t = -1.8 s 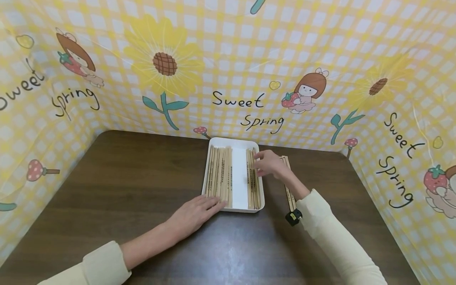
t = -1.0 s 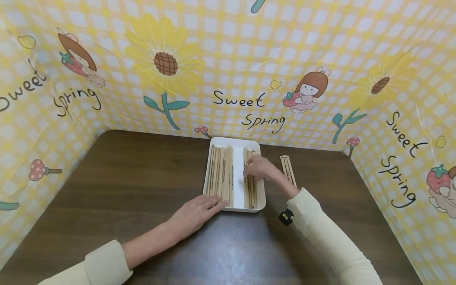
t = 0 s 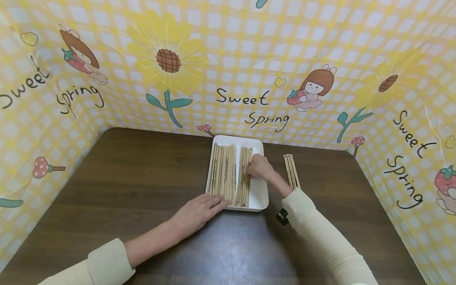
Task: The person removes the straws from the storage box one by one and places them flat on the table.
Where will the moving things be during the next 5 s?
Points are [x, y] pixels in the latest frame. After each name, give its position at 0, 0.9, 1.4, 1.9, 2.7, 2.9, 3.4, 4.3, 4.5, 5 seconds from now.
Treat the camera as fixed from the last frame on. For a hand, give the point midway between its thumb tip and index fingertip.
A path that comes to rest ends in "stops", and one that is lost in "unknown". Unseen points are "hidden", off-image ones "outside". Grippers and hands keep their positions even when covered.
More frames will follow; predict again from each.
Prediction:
paper-wrapped straw: [249, 177] [249, 177] [254, 172] [264, 173] [282, 179] [290, 181] [301, 184] stops
right hand: [243, 170] [242, 171] [246, 163] [254, 162] [272, 167] [279, 168] [290, 171] stops

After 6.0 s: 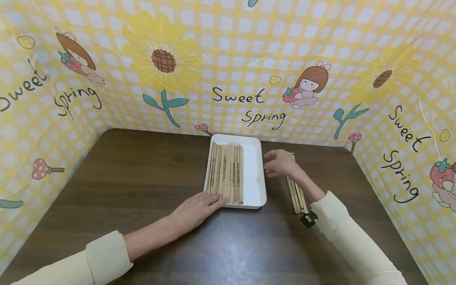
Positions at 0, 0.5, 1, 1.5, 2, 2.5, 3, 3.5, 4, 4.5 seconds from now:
paper-wrapped straw: [242, 175] [242, 175] [242, 175] [242, 175] [241, 174] [243, 173] [254, 171] [265, 170] [274, 170] [293, 176]
right hand: [257, 162] [241, 165] [236, 168] [236, 169] [234, 169] [236, 168] [246, 163] [257, 161] [266, 163] [281, 168]

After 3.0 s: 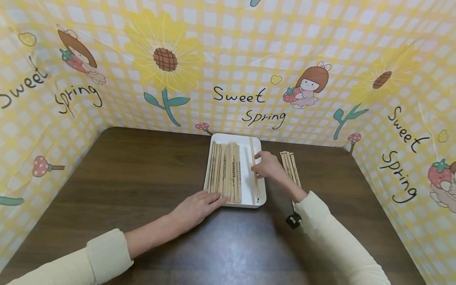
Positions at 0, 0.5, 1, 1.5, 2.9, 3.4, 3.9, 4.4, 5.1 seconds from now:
paper-wrapped straw: [254, 170] [265, 169] [274, 170] [292, 176] [302, 182] stops
right hand: [246, 162] [257, 161] [266, 162] [281, 167] [293, 174] [292, 174] [291, 170] [269, 165] [247, 164]

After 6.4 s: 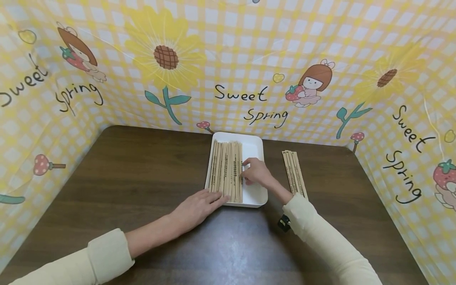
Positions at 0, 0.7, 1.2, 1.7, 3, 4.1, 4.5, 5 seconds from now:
paper-wrapped straw: [242, 173] [243, 173] [246, 172] [251, 168] [301, 173] [306, 182] stops
right hand: [235, 169] [236, 169] [237, 167] [243, 164] [291, 167] [295, 176] stops

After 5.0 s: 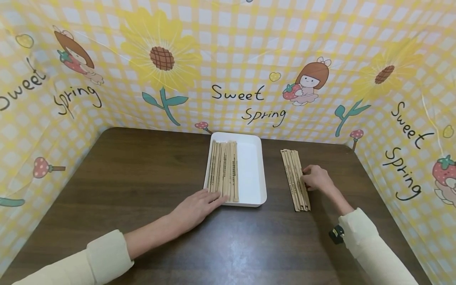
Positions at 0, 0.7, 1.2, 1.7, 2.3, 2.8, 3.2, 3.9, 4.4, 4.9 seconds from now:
paper-wrapped straw: [237, 171] [237, 171] [237, 171] [237, 171] [237, 171] [237, 171] [240, 171] [242, 171] [244, 168] [250, 165]
right hand: [294, 174] [275, 163] [256, 158] [242, 162] [232, 169] [232, 171] [233, 172] [235, 174] [237, 169] [243, 162]

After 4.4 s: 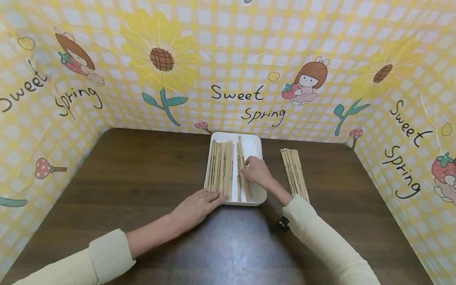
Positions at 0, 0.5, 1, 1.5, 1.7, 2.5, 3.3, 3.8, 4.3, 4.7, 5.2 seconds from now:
paper-wrapped straw: [244, 167] [250, 164] [265, 163] [281, 168] [291, 171] [306, 178] stops
right hand: [237, 169] [243, 162] [257, 157] [274, 163] [282, 166] [299, 174] [301, 177] [301, 176] [301, 176] [300, 175] [297, 165]

